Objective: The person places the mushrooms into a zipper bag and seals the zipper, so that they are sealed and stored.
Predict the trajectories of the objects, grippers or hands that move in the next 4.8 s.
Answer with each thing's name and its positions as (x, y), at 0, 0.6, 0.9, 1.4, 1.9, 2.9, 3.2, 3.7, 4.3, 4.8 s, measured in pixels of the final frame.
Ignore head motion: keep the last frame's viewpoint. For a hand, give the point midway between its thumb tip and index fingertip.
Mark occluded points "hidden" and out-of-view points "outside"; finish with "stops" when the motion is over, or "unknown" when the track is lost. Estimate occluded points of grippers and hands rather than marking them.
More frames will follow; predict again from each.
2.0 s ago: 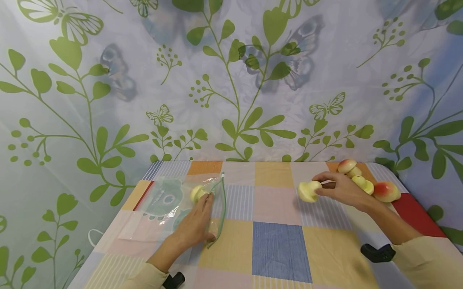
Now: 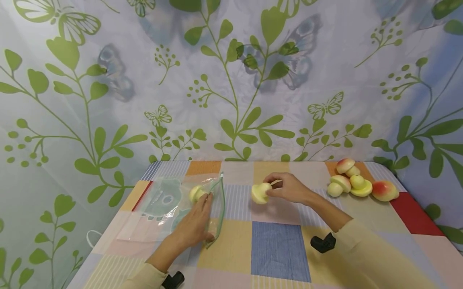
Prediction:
pale yellow toy mushroom: (261, 193) (246, 191) (239, 191) (225, 194) (218, 196) (212, 194) (209, 193) (207, 193) (198, 193) (195, 195)
right hand: (267, 190) (253, 188) (245, 188) (232, 192) (224, 193) (221, 194) (220, 193) (219, 192) (214, 197) (218, 198)

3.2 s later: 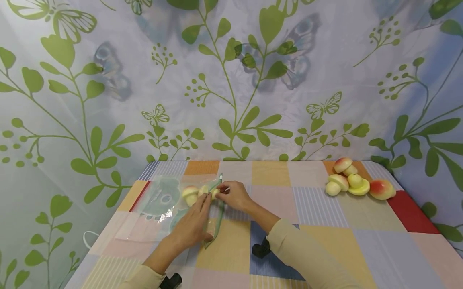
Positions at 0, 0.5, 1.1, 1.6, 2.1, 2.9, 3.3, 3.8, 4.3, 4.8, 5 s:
pale yellow toy mushroom: (208, 193) (206, 193) (196, 193) stops
right hand: (218, 193) (218, 192) (213, 197) (216, 197) (225, 194) (243, 190) (256, 188) (272, 186) (293, 183) (315, 179) (326, 178)

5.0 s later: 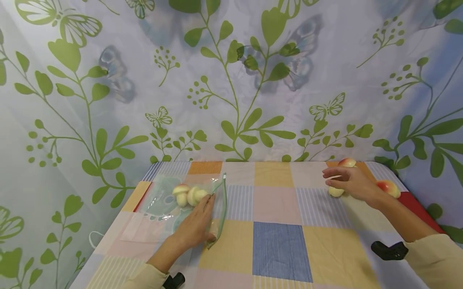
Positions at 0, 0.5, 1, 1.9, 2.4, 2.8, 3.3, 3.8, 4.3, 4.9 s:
red-capped toy mushroom: (389, 189) (389, 189) (389, 189) (389, 189) (389, 189) (385, 190) (388, 190) (393, 185) (391, 181) (386, 178)
right hand: (329, 179) (352, 175) (371, 176) (405, 178) (407, 190) (399, 191) (405, 193) (411, 188) (409, 184) (403, 179)

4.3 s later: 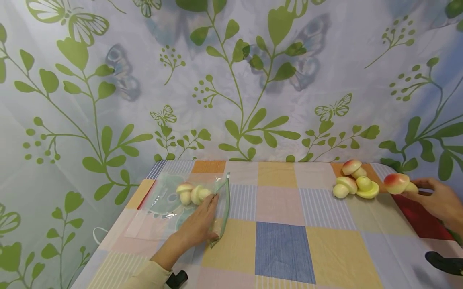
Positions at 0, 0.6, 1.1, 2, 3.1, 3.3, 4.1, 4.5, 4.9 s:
red-capped toy mushroom: (399, 184) (393, 179) (376, 174) (343, 177) (312, 185) (305, 186) (286, 190) (278, 192) (263, 197)
right hand: (416, 187) (410, 182) (389, 177) (355, 182) (322, 188) (315, 188) (296, 192) (288, 195) (273, 199)

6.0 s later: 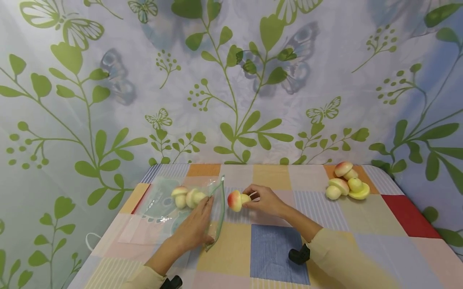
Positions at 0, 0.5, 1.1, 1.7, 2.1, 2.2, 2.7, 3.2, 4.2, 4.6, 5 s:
red-capped toy mushroom: (237, 201) (226, 202) (217, 204) (214, 204) (211, 204) (210, 204) (202, 203) (196, 204) (191, 205) stops
right hand: (246, 202) (233, 204) (224, 204) (222, 204) (220, 204) (220, 205) (215, 205) (212, 207) (225, 203) (233, 201) (241, 200)

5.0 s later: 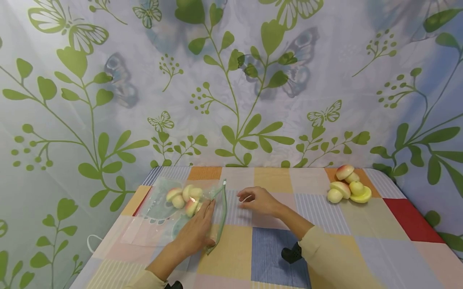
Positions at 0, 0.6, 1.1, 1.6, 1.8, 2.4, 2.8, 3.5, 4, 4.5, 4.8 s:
right hand: (242, 202) (254, 199) (263, 198) (275, 194) (282, 192) (310, 185) (327, 180) (355, 177) (358, 179) (363, 187) (365, 190)

